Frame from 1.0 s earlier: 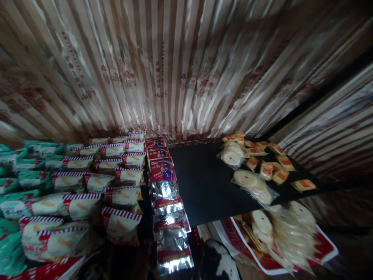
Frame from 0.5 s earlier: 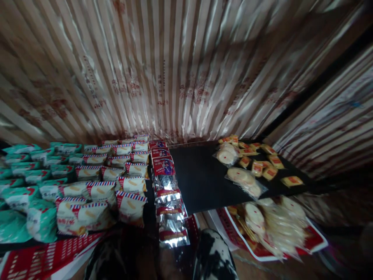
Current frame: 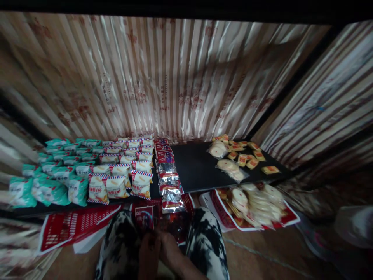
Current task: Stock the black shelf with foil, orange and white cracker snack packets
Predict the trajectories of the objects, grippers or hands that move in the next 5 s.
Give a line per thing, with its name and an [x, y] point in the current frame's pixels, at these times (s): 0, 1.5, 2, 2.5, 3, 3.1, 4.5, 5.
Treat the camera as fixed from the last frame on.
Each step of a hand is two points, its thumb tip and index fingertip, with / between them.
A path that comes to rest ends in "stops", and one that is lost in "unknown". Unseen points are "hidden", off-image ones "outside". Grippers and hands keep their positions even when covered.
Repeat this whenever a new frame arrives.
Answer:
red and silver foil snack packet: [145, 222] [182, 216] [174, 182] [169, 174] stops
left hand: [161, 235]/[159, 242] [178, 216]/[179, 217] [170, 183]/[164, 178] [166, 175]/[163, 168] [166, 176]/[162, 170] [166, 176]/[162, 170] [156, 232]/[156, 227] unknown
right hand: [153, 244]/[147, 239] [187, 207]/[183, 202] [181, 183]/[184, 174] [178, 176]/[175, 168] [176, 177]/[175, 170] [176, 177]/[176, 171] [163, 237]/[159, 233] [160, 231]/[158, 239]

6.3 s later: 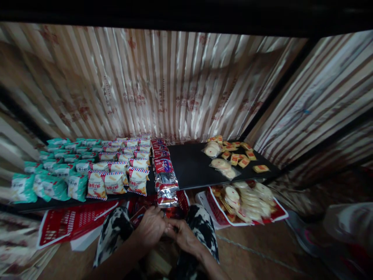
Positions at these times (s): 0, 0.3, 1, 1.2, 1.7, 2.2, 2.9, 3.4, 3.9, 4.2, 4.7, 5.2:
red and silver foil snack packet: hidden [166, 201] [178, 194] [183, 195] [197, 200] [189, 186] [189, 171] [187, 170] [178, 162] [173, 157] [163, 147] [160, 147]
left hand: [165, 223]/[166, 225] [163, 210]/[172, 201] [176, 194]/[175, 196] [180, 192]/[179, 196] [191, 209]/[191, 201] [180, 191]/[180, 185] [175, 186]/[174, 176] [173, 186]/[173, 177] [170, 176]/[169, 165] [169, 172]/[170, 162] [165, 155]/[165, 149] [164, 153]/[163, 149]
right hand: [164, 230]/[166, 237] [176, 213]/[172, 215] [185, 196]/[182, 194] [190, 195]/[187, 193] [201, 200]/[200, 199] [191, 184]/[191, 184] [190, 167]/[191, 169] [189, 167]/[190, 169] [180, 157]/[181, 159] [174, 153]/[175, 154] [167, 143]/[168, 142] [165, 145]/[164, 144]

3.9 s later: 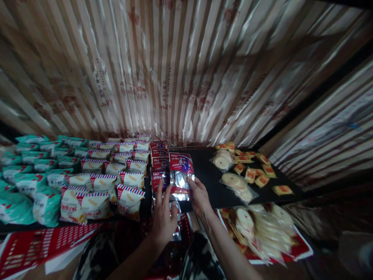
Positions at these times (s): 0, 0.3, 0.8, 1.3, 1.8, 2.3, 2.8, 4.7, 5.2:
red and silver foil snack packet: [182, 176] [175, 168] [163, 152] [159, 151] [159, 151] [159, 150] [160, 158] stops
left hand: [171, 202]/[171, 186] [170, 194]/[172, 180] [166, 167]/[166, 158] [164, 164]/[164, 157] [164, 162]/[162, 155] [163, 163]/[160, 156] [173, 176]/[172, 164] unknown
right hand: [188, 177]/[187, 178] [178, 168]/[179, 168] [169, 150]/[170, 148] [166, 151]/[165, 150] [165, 152]/[164, 151] [165, 153]/[163, 152] [174, 160]/[172, 157] unknown

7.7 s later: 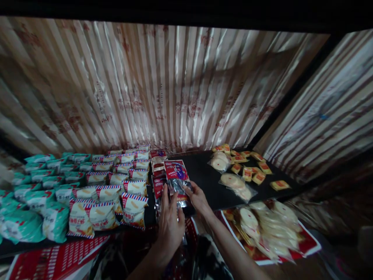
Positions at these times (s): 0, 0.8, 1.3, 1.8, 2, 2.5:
red and silver foil snack packet: [178, 180] [161, 165] [160, 164] [160, 164] [160, 163] [159, 166]
left hand: [177, 208]/[177, 192] [164, 183]/[166, 174] [163, 184]/[164, 176] [163, 185]/[164, 177] [163, 185]/[166, 177] [175, 222]/[182, 216]
right hand: [183, 185]/[183, 183] [171, 168]/[171, 163] [170, 170]/[168, 167] [170, 170]/[169, 167] [169, 167]/[167, 163] [180, 194]/[176, 189]

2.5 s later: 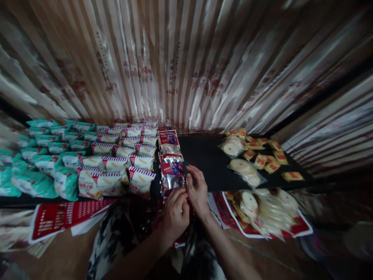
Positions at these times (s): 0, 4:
right hand: [191, 176]/[186, 170] [178, 265]/[181, 269]

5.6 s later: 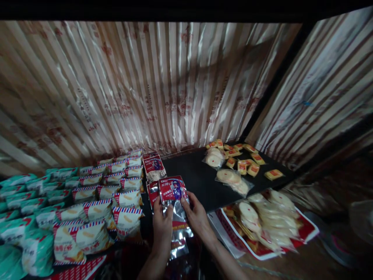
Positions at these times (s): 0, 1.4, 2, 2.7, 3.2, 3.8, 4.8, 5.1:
red and silver foil snack packet: [175, 200] [158, 181] [157, 178] [157, 177] [157, 177] [157, 177] [153, 175] [154, 175]
right hand: [182, 198]/[180, 193] [165, 179]/[165, 174] [163, 180]/[166, 173] [173, 173]/[168, 172] [173, 175]/[165, 174] [172, 170]/[165, 170] [168, 170]/[161, 171] [168, 170]/[161, 171]

